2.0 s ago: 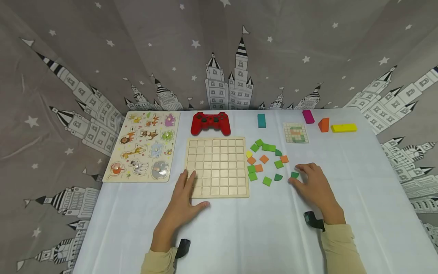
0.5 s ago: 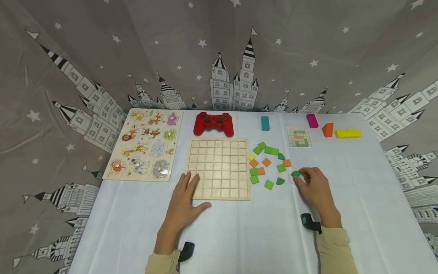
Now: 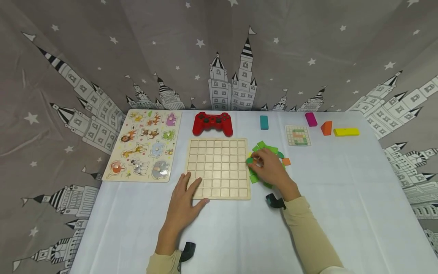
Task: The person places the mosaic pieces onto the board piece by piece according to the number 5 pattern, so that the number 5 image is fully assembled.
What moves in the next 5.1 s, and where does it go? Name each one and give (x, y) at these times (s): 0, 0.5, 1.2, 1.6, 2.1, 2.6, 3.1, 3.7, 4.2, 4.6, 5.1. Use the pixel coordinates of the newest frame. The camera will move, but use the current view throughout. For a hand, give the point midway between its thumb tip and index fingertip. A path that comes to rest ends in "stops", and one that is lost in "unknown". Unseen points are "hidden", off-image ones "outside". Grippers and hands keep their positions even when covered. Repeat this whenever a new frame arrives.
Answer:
dark green quarter-circle tile: (249, 161) (211, 152) stops
orange square tile: (286, 162) (286, 162) (286, 162) (286, 162) (286, 162) (286, 162) (286, 162) (284, 160) (248, 157) (214, 154) (209, 158)
right hand: (241, 161) (203, 152) (202, 151) (207, 149) (269, 152) (280, 161) (280, 163) (277, 161) (240, 158) (207, 155) (202, 158)

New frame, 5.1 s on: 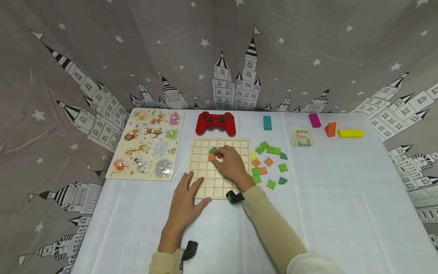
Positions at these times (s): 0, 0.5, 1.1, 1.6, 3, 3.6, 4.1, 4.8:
orange square tile: (268, 161) (268, 161) (268, 162) (268, 162) (257, 160) (216, 165) (211, 165) (211, 165)
right hand: (205, 157) (206, 157) (234, 155) (262, 164) (250, 162) (210, 165) (205, 165) (205, 165)

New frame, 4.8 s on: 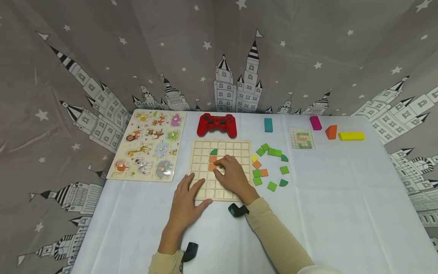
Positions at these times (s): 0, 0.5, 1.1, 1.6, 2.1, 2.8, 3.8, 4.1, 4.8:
orange square tile: (264, 173) (264, 173) (264, 173) (264, 173) (265, 169) (262, 167) (224, 167) stops
right hand: (206, 167) (207, 167) (236, 162) (257, 171) (258, 170) (254, 168) (217, 167) (215, 167) (219, 165)

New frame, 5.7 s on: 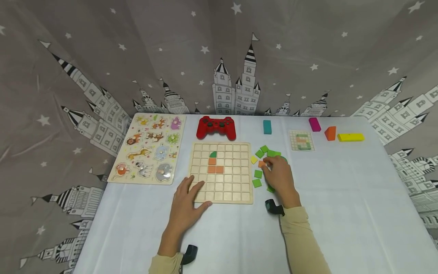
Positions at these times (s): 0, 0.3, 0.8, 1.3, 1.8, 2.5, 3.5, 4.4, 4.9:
orange square tile: (261, 164) (262, 164) (262, 165) (242, 167) (229, 170) stops
light green square tile: (284, 172) (284, 172) (284, 172) (284, 172) (284, 172) (284, 172) hidden (286, 171) (264, 165)
right hand: (254, 163) (256, 164) (255, 165) (235, 167) (223, 169) (222, 169) (254, 165) (279, 172) (256, 166)

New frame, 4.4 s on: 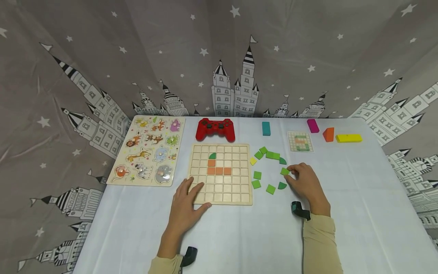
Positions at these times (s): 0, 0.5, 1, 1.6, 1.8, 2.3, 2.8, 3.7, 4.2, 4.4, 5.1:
light green square tile: (285, 172) (263, 166) (230, 157) (220, 156) stops
light green square tile: (276, 156) (276, 156) (276, 156) (276, 156) (276, 156) (276, 156) (276, 156) (277, 156) (276, 155) (274, 155) (229, 154)
right hand: (278, 173) (255, 167) (223, 157) (214, 155) (213, 155) (230, 153) (269, 156) (271, 158) (270, 157) (268, 156) (223, 154)

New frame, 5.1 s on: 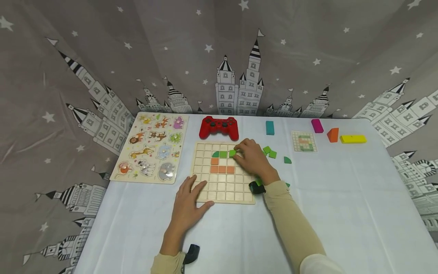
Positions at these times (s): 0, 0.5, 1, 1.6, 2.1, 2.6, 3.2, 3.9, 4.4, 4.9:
light green square tile: (272, 155) (272, 155) (272, 155) (272, 155) (272, 155) (273, 155) (272, 154) (245, 155) (239, 154) (239, 155)
right hand: (226, 152) (224, 154) (223, 154) (261, 151) (266, 155) (267, 156) (266, 155) (238, 155) (232, 154) (232, 154)

